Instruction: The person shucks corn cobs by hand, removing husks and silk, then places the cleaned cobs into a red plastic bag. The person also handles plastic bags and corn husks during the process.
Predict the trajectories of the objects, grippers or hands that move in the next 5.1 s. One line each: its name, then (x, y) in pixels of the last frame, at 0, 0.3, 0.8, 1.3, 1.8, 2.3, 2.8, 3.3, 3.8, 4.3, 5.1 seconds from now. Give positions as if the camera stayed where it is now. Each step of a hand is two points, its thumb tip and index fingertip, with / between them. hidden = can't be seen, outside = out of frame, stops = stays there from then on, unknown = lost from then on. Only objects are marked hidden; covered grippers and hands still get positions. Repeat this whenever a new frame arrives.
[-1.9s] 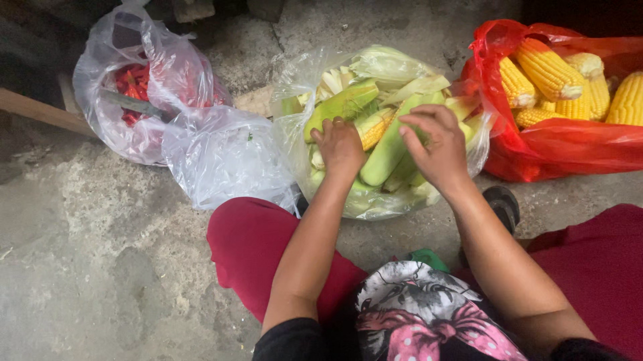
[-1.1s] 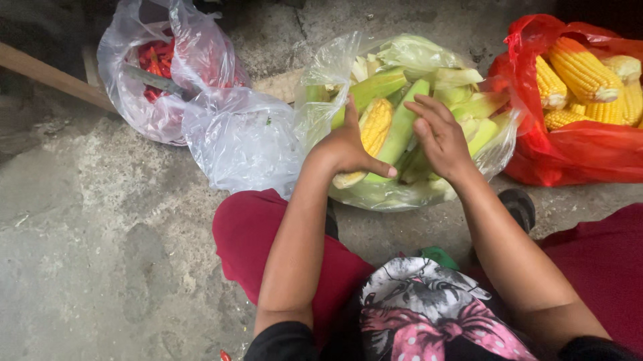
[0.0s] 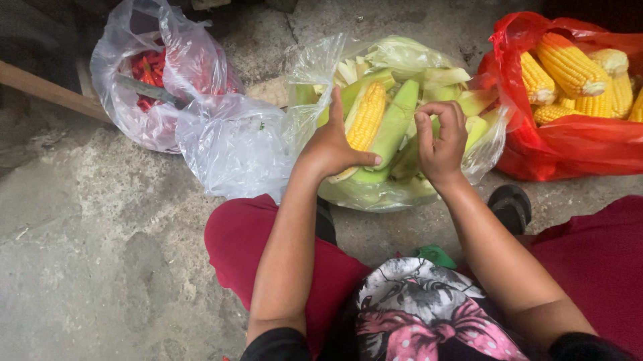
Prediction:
yellow corn cob: (365, 122) (366, 128) (375, 143) (379, 136) (379, 125) (353, 108) (339, 87) (313, 70) (380, 89) (396, 104) (385, 94)
left hand: (379, 164)/(330, 86) (378, 170)/(333, 92) (362, 185)/(351, 94) (359, 177)/(353, 85) (362, 168)/(343, 73) (355, 151)/(302, 73) (356, 117)/(284, 73) (329, 102)/(271, 82) (372, 136)/(356, 97) (381, 149)/(372, 110) (358, 121)/(385, 110)
right hand: (417, 115)/(423, 113) (436, 115)/(436, 110) (409, 124)/(411, 118) (419, 116)/(421, 104) (408, 122)/(419, 108) (400, 137)/(403, 133) (419, 133)/(422, 129) (422, 138)/(430, 121) (424, 104)/(431, 88) (438, 95)/(432, 95) (438, 77)/(442, 42)

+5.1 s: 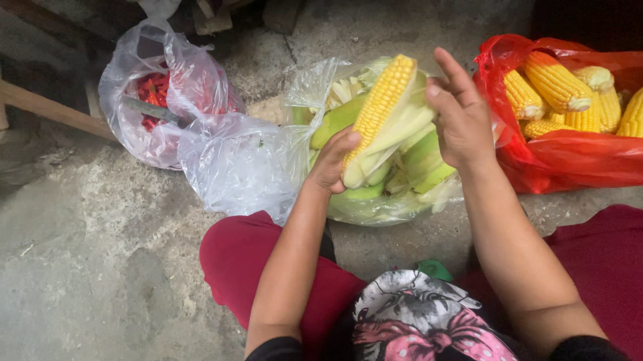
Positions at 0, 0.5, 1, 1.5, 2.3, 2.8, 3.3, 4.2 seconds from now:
yellow corn cob: (380, 108) (389, 120) (370, 101) (371, 97) (328, 95) (296, 91) (326, 90) (342, 110)
pale green corn husk: (398, 134) (402, 143) (370, 144) (359, 136) (380, 137) (374, 141) (387, 151) (401, 150)
left hand: (354, 135)/(381, 124) (364, 140)/(381, 137) (342, 121)/(378, 116) (346, 116)/(377, 121) (334, 96)/(330, 95) (294, 86)/(294, 87) (338, 89)/(319, 83) (359, 107)/(338, 93)
right hand: (430, 93)/(433, 60) (437, 94)/(438, 92) (410, 125)/(439, 74) (399, 128)/(400, 111) (433, 143)/(425, 134) (429, 160)/(422, 146) (345, 155)/(355, 104) (354, 143)/(357, 132)

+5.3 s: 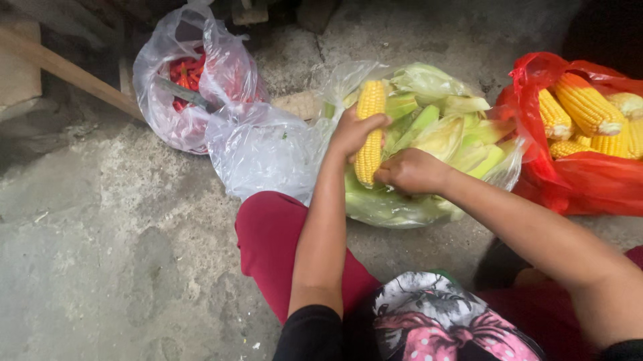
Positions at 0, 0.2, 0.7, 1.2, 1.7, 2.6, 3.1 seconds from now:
yellow corn cob: (370, 133) (357, 130) (368, 127) (402, 129) (403, 132) (385, 141) (365, 129)
pale green corn husk: (438, 140) (447, 125) stops
left hand: (384, 115)/(379, 105) (376, 106)/(359, 102) (387, 93)/(370, 100) (426, 142)/(401, 101) (433, 127)/(409, 101) (410, 111)/(401, 107) (364, 88)/(368, 97)
right hand: (391, 181)/(387, 178) (383, 187)/(388, 161) (433, 142)/(431, 131) (448, 121)/(447, 113) (449, 119)/(453, 123) (405, 170)/(409, 125) (451, 142)/(444, 141)

